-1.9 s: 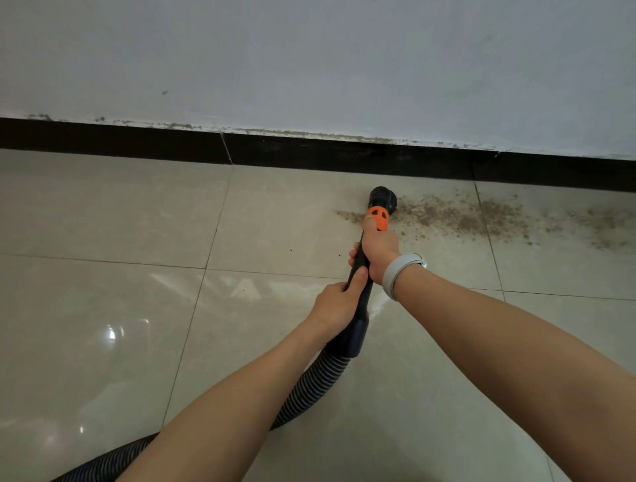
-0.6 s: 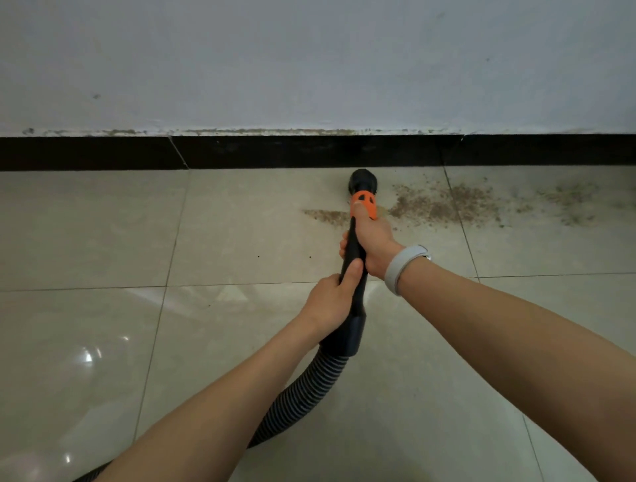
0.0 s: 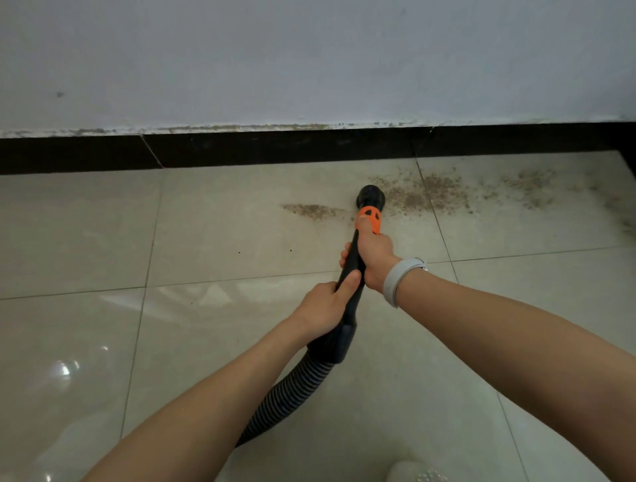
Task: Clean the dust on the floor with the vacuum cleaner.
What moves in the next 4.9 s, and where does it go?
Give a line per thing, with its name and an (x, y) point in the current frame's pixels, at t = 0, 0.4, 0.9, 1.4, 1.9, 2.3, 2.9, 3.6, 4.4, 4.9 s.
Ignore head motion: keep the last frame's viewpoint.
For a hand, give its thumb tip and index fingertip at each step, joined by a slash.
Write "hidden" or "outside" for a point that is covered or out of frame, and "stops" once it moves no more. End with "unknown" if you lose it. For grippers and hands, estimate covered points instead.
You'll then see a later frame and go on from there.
black and orange vacuum wand with hose: (354, 266) (260, 273) (299, 285) (292, 285) (305, 313) (357, 296) (176, 382) (321, 351) (207, 396) (292, 335)
left hand: (359, 267)/(353, 305) (259, 274)/(270, 309) (305, 286)/(307, 325) (290, 288)/(293, 325) (313, 320)/(308, 358) (364, 302)/(351, 340) (176, 388)/(185, 419) (313, 369)/(293, 391) (182, 439)/(189, 467) (126, 431)/(92, 402)
right hand: (354, 220)/(348, 236) (250, 221)/(249, 238) (300, 235)/(297, 253) (285, 235)/(284, 253) (305, 259)/(302, 277) (356, 247)/(353, 263) (178, 316)/(175, 335) (335, 300)/(325, 317) (196, 311)/(209, 315) (244, 311)/(242, 290)

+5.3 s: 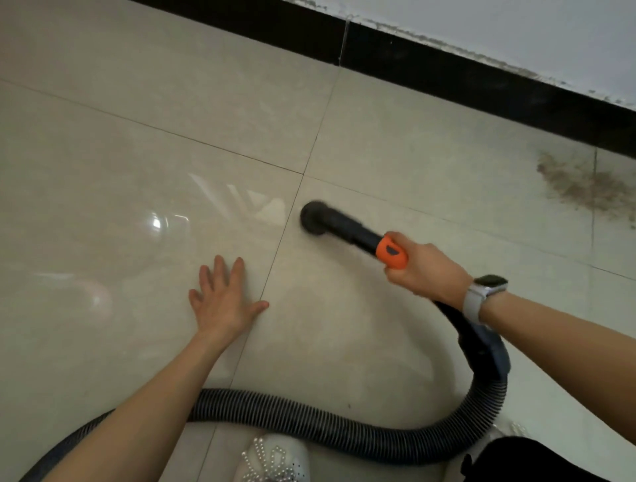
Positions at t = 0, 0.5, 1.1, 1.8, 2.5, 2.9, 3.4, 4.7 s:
black and orange vacuum wand with hose: (437, 288) (484, 283) (466, 312) (360, 285) (341, 273) (435, 288) (554, 380) outside
left hand: (266, 297)/(236, 256) (264, 296)/(241, 256) (262, 301)/(232, 266) (199, 327)/(171, 298) (173, 343)/(147, 314) (217, 320)/(196, 293) (313, 312)/(303, 278) (430, 336)/(436, 291)
right hand: (388, 267)/(379, 238) (427, 264)/(412, 235) (405, 303)/(383, 280) (308, 282)/(290, 265) (287, 254)/(278, 236) (374, 280)/(360, 259) (478, 397)/(441, 372) (624, 393)/(618, 362)

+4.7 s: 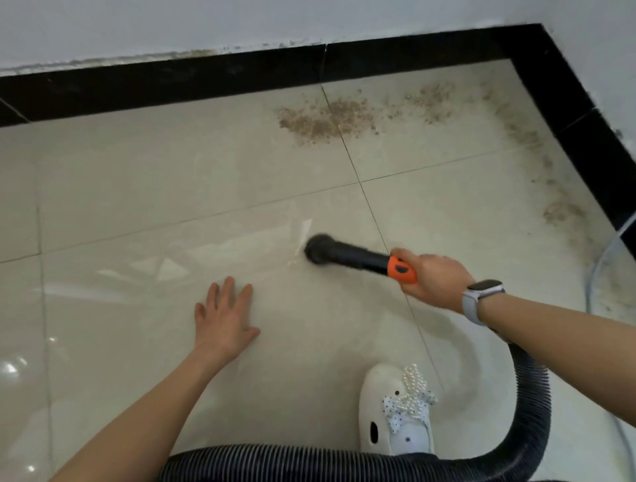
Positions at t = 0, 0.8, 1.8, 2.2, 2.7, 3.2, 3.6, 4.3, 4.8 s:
black and orange vacuum wand with hose: (455, 290) (87, 357) (18, 354) (178, 226) (247, 185) (221, 166) (216, 155) (242, 157) (240, 150)
left hand: (258, 323)/(246, 281) outside outside (33, 343)/outside (234, 232)/(202, 205) (236, 188)/(218, 186) (236, 184)/(213, 170) (228, 198)/(217, 176) (234, 162)/(222, 143)
right hand: (400, 275)/(389, 253) (26, 396)/(4, 393) outside (127, 263)/(123, 237) (193, 150)/(211, 158) (209, 128)/(218, 135) (202, 127)/(209, 129) (233, 120)/(246, 135) (243, 121)/(251, 130)

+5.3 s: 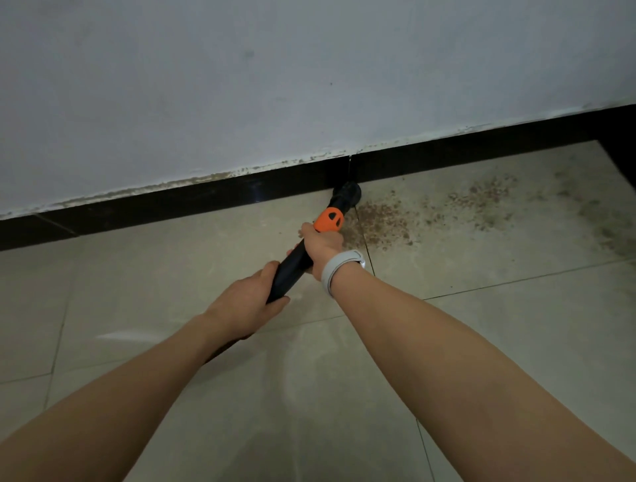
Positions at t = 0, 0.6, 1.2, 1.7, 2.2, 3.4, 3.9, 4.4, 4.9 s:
black and orange vacuum wand with hose: (293, 266) (289, 312) (297, 356) (275, 376) (249, 324) (289, 320) (292, 310) (305, 319) (271, 325)
left hand: (289, 293)/(281, 267) (279, 351)/(275, 323) (280, 405)/(281, 371) (271, 433)/(262, 402) (250, 371)/(237, 344) (289, 348)/(276, 352) (288, 326)/(283, 347) (302, 337)/(292, 353) (269, 367)/(259, 367)
right hand: (297, 225)/(306, 237) (296, 271)/(306, 281) (304, 314)/(311, 317) (268, 334)/(279, 333) (232, 280)/(249, 289) (285, 262)/(305, 276) (297, 253)/(300, 264) (309, 261)/(311, 272) (284, 262)/(287, 273)

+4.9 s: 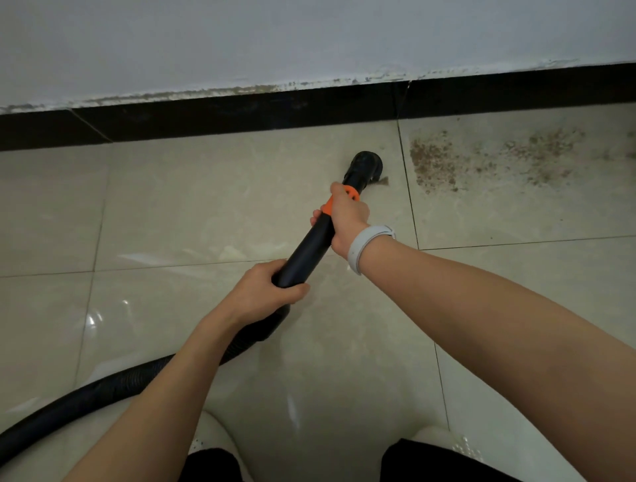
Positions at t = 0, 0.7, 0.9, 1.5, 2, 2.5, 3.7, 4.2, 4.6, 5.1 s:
black and orange vacuum wand with hose: (311, 248) (324, 241) (329, 209) (311, 279) (219, 310) (263, 349) (191, 314) (319, 241) (348, 270) (345, 291)
left hand: (308, 286)/(298, 285) (314, 267)/(306, 256) (322, 235)/(312, 225) (291, 302)/(280, 278) (203, 337)/(192, 327) (231, 366)/(232, 349) (176, 345)/(173, 334) (299, 271)/(291, 263) (335, 297)/(328, 286) (336, 324)/(322, 315)
right hand: (328, 189)/(331, 200) (342, 180)/(342, 196) (346, 154)/(346, 167) (359, 235)/(349, 248) (253, 258)/(253, 272) (312, 310)/(302, 323) (221, 255)/(220, 271) (352, 195)/(350, 208) (375, 225)/(373, 239) (368, 238)/(361, 257)

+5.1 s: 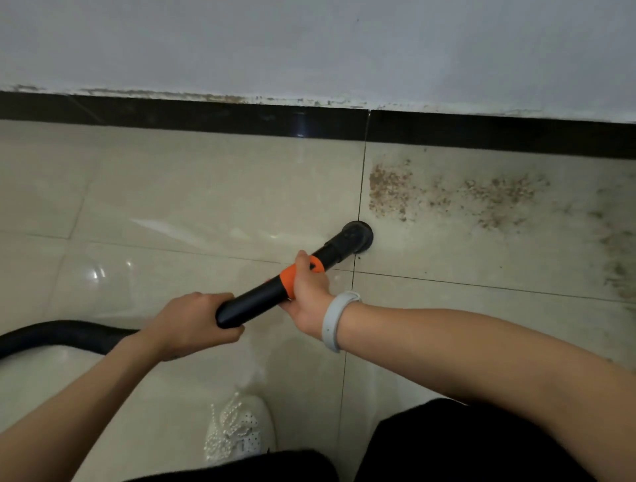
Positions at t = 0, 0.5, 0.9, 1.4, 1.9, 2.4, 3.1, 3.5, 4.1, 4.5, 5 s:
black and orange vacuum wand with hose: (261, 299) (258, 297) (249, 328) (304, 257) (335, 229) (366, 213) (485, 219) (495, 219) (444, 252) (409, 268) (452, 283)
left hand: (243, 327)/(233, 317) (244, 326)/(235, 321) (236, 355)/(225, 352) (300, 283)/(277, 284) (325, 252)/(304, 250) (350, 230)/(328, 220) (457, 245)/(433, 222) (467, 242)/(443, 225) (374, 285)/(363, 260) (322, 289)/(323, 241) (321, 296)/(325, 242)
right hand: (295, 254)/(291, 270) (287, 250)/(283, 262) (276, 279)/(274, 292) (327, 201)/(327, 217) (356, 173)/(355, 190) (389, 175)/(382, 188) (528, 178)/(512, 192) (540, 168)/(516, 184) (435, 200)/(441, 207) (380, 223)/(390, 225) (434, 234)/(445, 237)

